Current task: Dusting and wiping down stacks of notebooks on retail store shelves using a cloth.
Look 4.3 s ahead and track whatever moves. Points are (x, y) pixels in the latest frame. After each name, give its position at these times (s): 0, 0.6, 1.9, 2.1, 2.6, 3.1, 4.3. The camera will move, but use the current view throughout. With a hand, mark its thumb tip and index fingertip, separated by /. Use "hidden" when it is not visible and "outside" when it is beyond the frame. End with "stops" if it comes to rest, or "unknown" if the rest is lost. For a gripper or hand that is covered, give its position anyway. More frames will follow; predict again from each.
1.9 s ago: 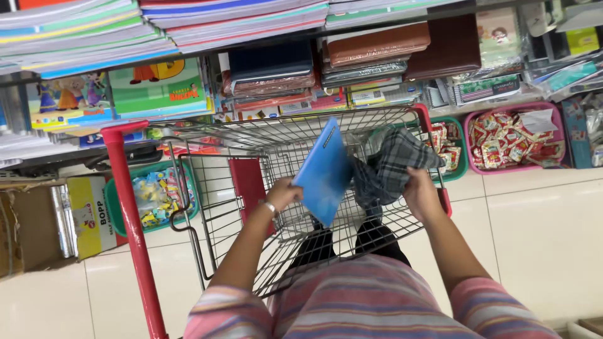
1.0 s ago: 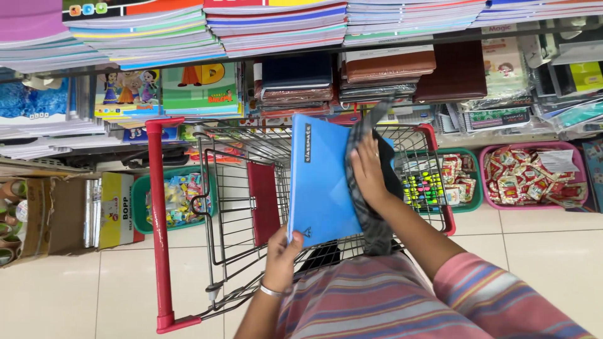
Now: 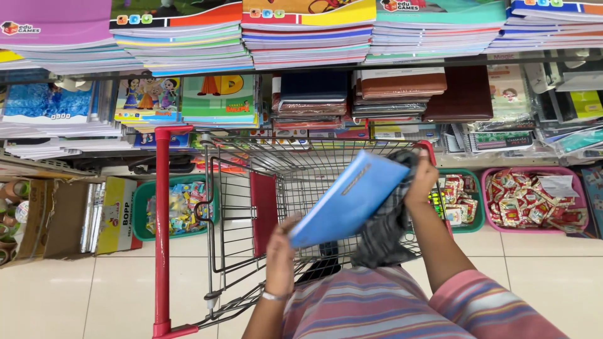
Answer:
blue Classmate notebook: (351, 198) (351, 224) (338, 225) (346, 228) (321, 234) (352, 210) (323, 212)
grey and black plaid cloth: (388, 221) (425, 186) (384, 185) (391, 189) (365, 184) (389, 208) (411, 177)
left hand: (280, 234)/(295, 217) (293, 238)/(310, 217) (306, 241)/(310, 233) (317, 242)/(323, 233) (296, 230)/(311, 228) (317, 237)/(318, 234) (290, 234)/(303, 222)
right hand: (421, 153)/(414, 176) (420, 185)/(421, 194) (365, 133)/(364, 135) (384, 132)/(376, 128) (340, 198)/(345, 171) (417, 156)/(395, 154) (409, 169)/(405, 172)

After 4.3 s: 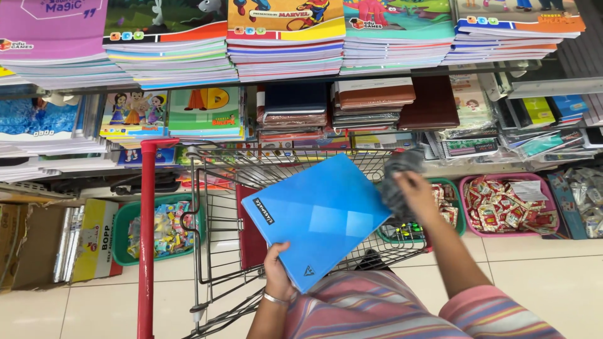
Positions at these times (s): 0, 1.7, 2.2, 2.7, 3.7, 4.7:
blue Classmate notebook: (317, 218) (332, 234) (327, 192) (375, 85) outside outside
left hand: (284, 241)/(297, 230) (290, 263)/(295, 241) unknown
right hand: (397, 175)/(393, 179) (368, 167)/(369, 168) (406, 160)/(379, 162) (508, 111)/(466, 101) outside outside

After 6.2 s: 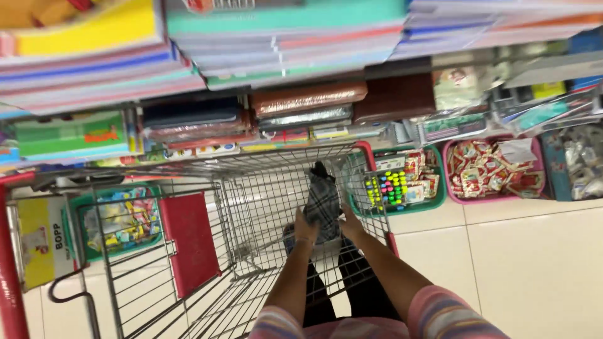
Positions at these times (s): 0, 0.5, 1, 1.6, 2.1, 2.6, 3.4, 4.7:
grey and black plaid cloth: (321, 202) (331, 202) (375, 173) (325, 30) (298, 18) (323, 19) (300, 9) (227, 11)
left hand: (319, 221)/(298, 206) (337, 207)/(327, 201) (299, 107)/(290, 76) (237, 6)/outside outside outside outside outside
right hand: (337, 219)/(340, 204) (344, 201)/(340, 203) (419, 128)/(410, 124) outside outside outside outside outside

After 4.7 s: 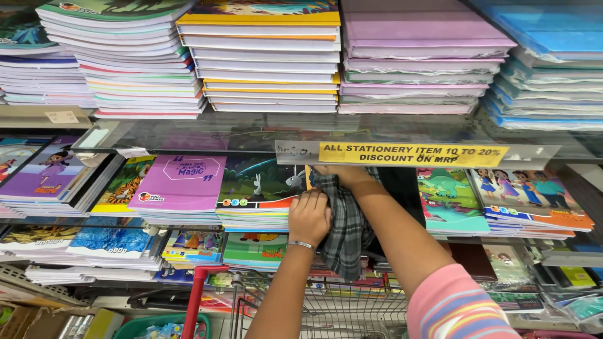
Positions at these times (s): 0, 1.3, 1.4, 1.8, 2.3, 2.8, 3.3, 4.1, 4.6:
grey and black plaid cloth: (358, 217) (363, 199) (364, 197) (368, 201) (335, 219) (306, 206) (308, 194) (294, 194) (284, 196)
left hand: (330, 206)/(324, 194) (266, 179)/(258, 167) (272, 178)/(257, 165) (271, 179)/(252, 164) (264, 184)/(253, 166) (259, 184)/(246, 156) (257, 179)/(244, 151) (256, 184)/(241, 156) (244, 207)/(220, 174)
right hand: (314, 160)/(318, 152) (333, 167)/(337, 157) (332, 167)/(335, 157) (334, 178)/(331, 169) (342, 153)/(332, 147) (275, 178)/(293, 156) (282, 158)/(292, 141) (245, 148)/(252, 140) (265, 171)/(261, 161)

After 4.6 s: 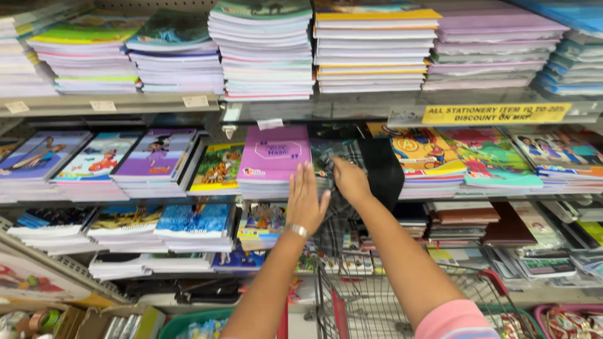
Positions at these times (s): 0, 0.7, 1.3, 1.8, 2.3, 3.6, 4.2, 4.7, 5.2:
grey and black plaid cloth: (353, 186) outside outside outside outside outside (379, 212) (357, 219) (328, 218)
wire shopping cart with red handle: (386, 301) outside outside outside outside outside hidden hidden hidden
left hand: (326, 196)/(305, 168) outside outside outside outside outside (327, 191)/(327, 185) (323, 195)/(320, 192) (286, 190)/(290, 182)
right hand: (336, 166)/(331, 159) outside outside outside outside outside (391, 183)/(383, 182) (329, 171)/(334, 165) (311, 210)/(311, 211)

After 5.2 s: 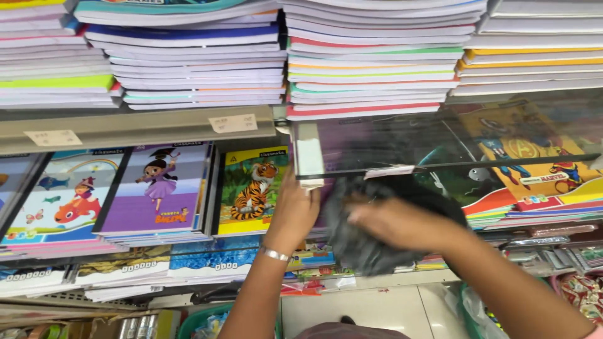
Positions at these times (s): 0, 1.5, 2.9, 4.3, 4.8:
grey and black plaid cloth: (382, 224) (362, 212) (288, 211) (276, 222) (186, 204)
left hand: (322, 189)/(326, 175) (316, 176)/(306, 144) (287, 222)/(290, 204) (175, 194)/(173, 189) (133, 183)/(127, 159)
right hand: (357, 213)/(353, 210) (343, 208)/(341, 195) (281, 154)/(297, 137) (281, 190)/(284, 180) (149, 170)/(148, 140)

